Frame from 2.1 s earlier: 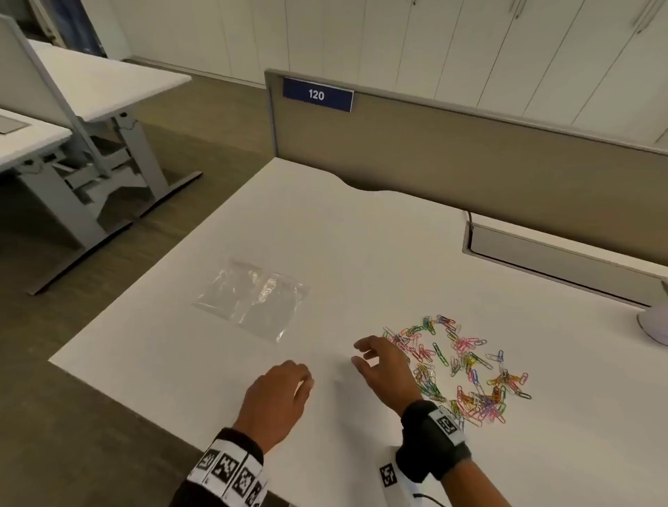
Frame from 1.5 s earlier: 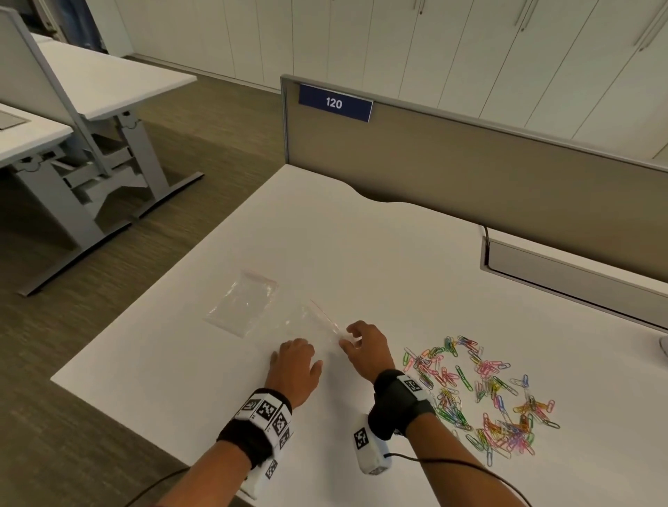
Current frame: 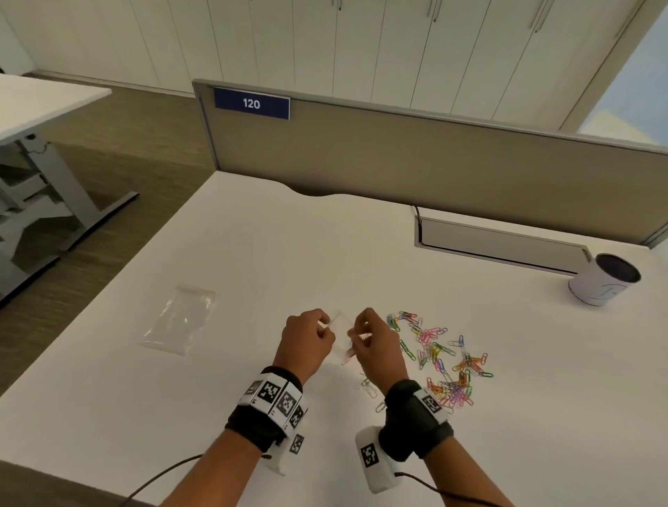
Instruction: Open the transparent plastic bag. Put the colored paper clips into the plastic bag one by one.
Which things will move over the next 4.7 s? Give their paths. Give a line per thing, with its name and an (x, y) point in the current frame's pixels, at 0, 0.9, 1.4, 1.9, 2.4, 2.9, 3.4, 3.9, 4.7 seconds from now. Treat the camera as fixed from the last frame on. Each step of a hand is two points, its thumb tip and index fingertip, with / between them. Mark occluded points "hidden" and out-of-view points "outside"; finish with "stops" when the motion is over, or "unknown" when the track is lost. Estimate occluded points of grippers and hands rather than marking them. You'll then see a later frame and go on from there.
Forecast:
transparent plastic bag: (340, 335) (376, 355) (375, 351) (376, 343) (382, 346) (340, 341) (338, 331) (340, 339) (373, 333)
pile of colored paper clips: (438, 361) (410, 364) (404, 364) (409, 364) (408, 366) (403, 368) stops
left hand: (328, 331)/(330, 322) (365, 346)/(373, 337) (366, 347)/(370, 339) (368, 350)/(370, 339) (376, 361)/(375, 338) (380, 355)/(376, 332) (385, 356)/(383, 327) (388, 360)/(386, 336) (370, 343)/(367, 326)
right hand: (359, 336)/(353, 332) (441, 397)/(440, 349) (439, 370)/(436, 368) (448, 362)/(446, 358) (405, 339)/(403, 333) (384, 345)/(387, 345) (390, 340)/(387, 348) (390, 348)/(387, 348) (413, 348)/(416, 332)

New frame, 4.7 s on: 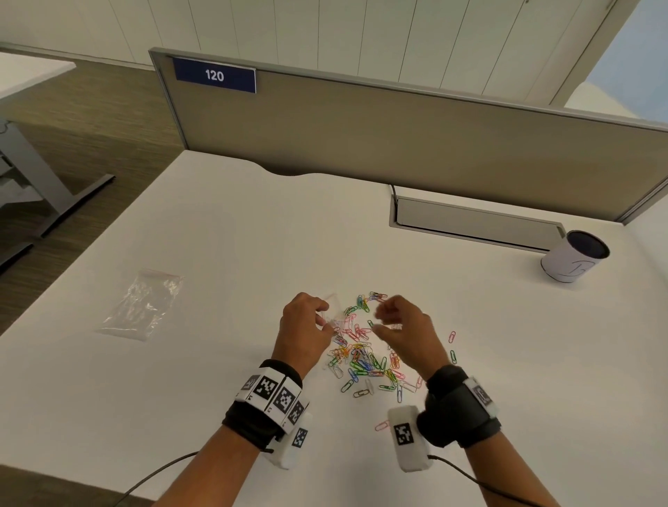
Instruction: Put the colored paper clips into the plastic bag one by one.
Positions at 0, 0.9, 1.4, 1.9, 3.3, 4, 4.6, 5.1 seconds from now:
transparent plastic bag: (330, 315) (332, 320) (332, 318) (334, 320) (333, 317) (319, 314) (314, 319) (320, 319)
pile of colored paper clips: (364, 349) (366, 339) (365, 340) (361, 343) (365, 341) (359, 341) (362, 332) (362, 337)
left hand: (332, 324)/(329, 307) (327, 324)/(328, 311) (327, 323)/(330, 312) (329, 326)/(332, 313) (331, 327)/(332, 310) (313, 322)/(316, 305) (305, 324)/(307, 308) (317, 327)/(316, 311)
right hand: (375, 328)/(379, 313) (367, 370)/(367, 347) (389, 353)/(380, 350) (357, 322)/(362, 312) (347, 336)/(347, 326) (352, 333)/(366, 308) (360, 350)/(355, 347) (368, 339)/(369, 334)

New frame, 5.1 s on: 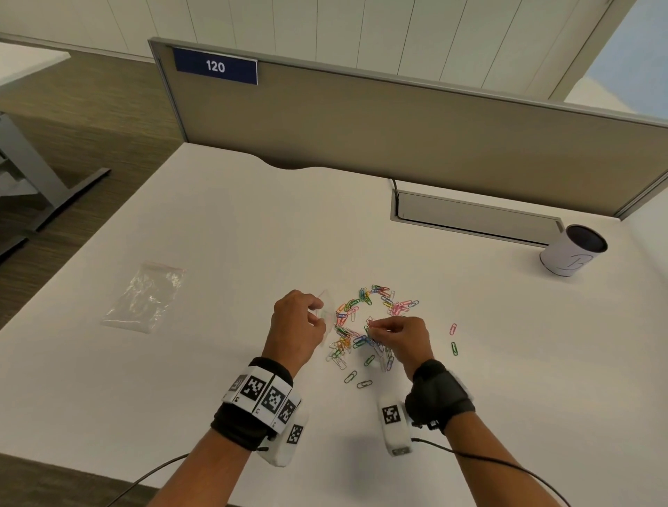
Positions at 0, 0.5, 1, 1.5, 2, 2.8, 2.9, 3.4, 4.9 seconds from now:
transparent plastic bag: (325, 310) (330, 312) (329, 323) (328, 324) (324, 310) (313, 322) (314, 323) (317, 322) (311, 326)
left hand: (322, 319)/(320, 303) (326, 322)/(328, 306) (328, 321)/(328, 307) (326, 324)/(324, 304) (319, 316)/(318, 303) (306, 319)/(307, 307) (306, 317)/(307, 306) (308, 314)/(304, 303) (300, 311)/(300, 306)
right hand: (372, 331)/(372, 325) (346, 322)/(343, 320) (333, 315)/(333, 319) (334, 311)/(335, 302) (357, 317)/(365, 294) (346, 348)/(332, 326) (351, 338)/(341, 330) (359, 322)/(358, 317) (376, 377)/(388, 335)

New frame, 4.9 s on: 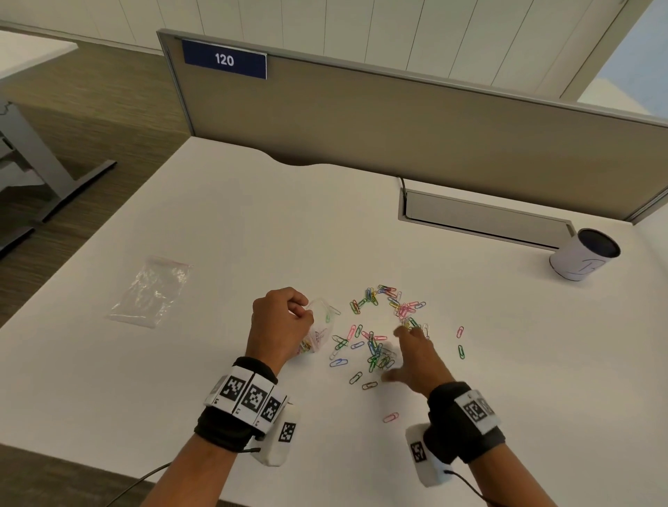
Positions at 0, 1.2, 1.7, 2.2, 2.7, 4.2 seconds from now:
transparent plastic bag: (318, 326) (314, 335) (329, 332) (332, 333) (332, 340) (340, 331)
pile of colored paper clips: (380, 332) (387, 320) (387, 318) (379, 319) (391, 320) (386, 318)
left hand: (307, 311)/(307, 306) (304, 316)/(306, 310) (322, 316)/(318, 310) (323, 317)/(320, 313) (326, 318)/(324, 311) (332, 317)/(331, 313)
right hand: (381, 379)/(394, 337) (327, 349)/(323, 319) (364, 347)/(358, 339) (377, 328)/(373, 324) (341, 321)/(342, 319) (396, 334)/(410, 310)

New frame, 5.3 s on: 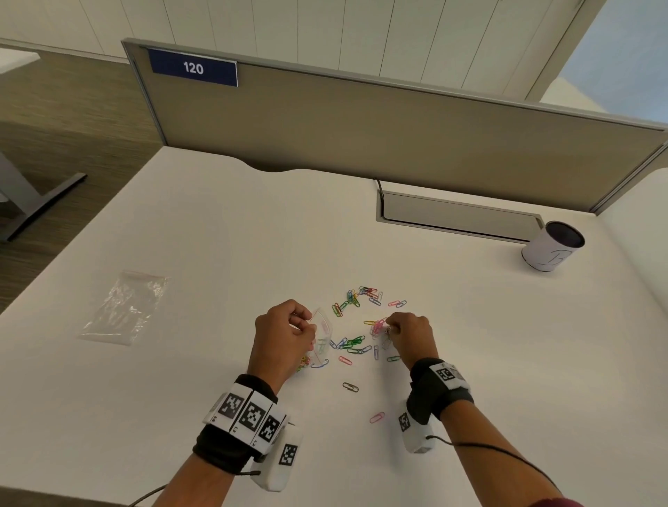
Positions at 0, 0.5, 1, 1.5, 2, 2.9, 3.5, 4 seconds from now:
transparent plastic bag: (319, 338) (322, 339) (316, 349) (317, 342) (319, 345) (311, 353) (280, 344) (282, 349)
pile of colored paper clips: (363, 324) (358, 333) (363, 318) (357, 328) (357, 329) (356, 318) (345, 326) (340, 330)
left hand: (311, 325)/(309, 320) (314, 326)/(312, 321) (307, 326)/(305, 320) (305, 328)/(303, 325) (309, 331)/(306, 327) (299, 329)/(300, 323) (264, 326)/(264, 322) (270, 329)/(270, 325)
right hand: (396, 326)/(389, 323) (345, 318)/(354, 307) (326, 320)/(320, 312) (369, 364)/(368, 322) (377, 339)/(372, 337) (322, 338)/(307, 329) (312, 375)/(306, 357) (362, 362)/(373, 332)

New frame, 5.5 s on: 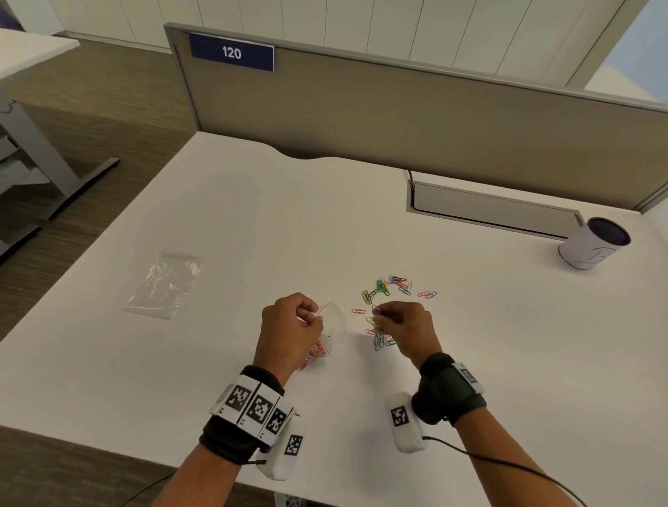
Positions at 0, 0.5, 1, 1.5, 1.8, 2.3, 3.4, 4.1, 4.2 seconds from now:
transparent plastic bag: (328, 333) (322, 338) (336, 330) (341, 333) (341, 333) (339, 334) (340, 337) (348, 324) (346, 324)
pile of colored paper clips: (386, 310) (387, 297) (387, 297) (387, 297) (381, 307) (391, 288) stops
left hand: (317, 316)/(316, 312) (316, 313)/(317, 307) (326, 313)/(327, 310) (330, 315)/(329, 311) (328, 320)/(330, 316) (332, 315)/(333, 312) (336, 308)/(333, 303) stops
right hand: (378, 317)/(376, 314) (335, 321)/(331, 314) (359, 316)/(356, 309) (397, 400)/(412, 375) (390, 335)/(395, 332) (377, 336)/(372, 335) (347, 319)/(341, 315) (386, 335)/(395, 315) (384, 316)/(388, 301)

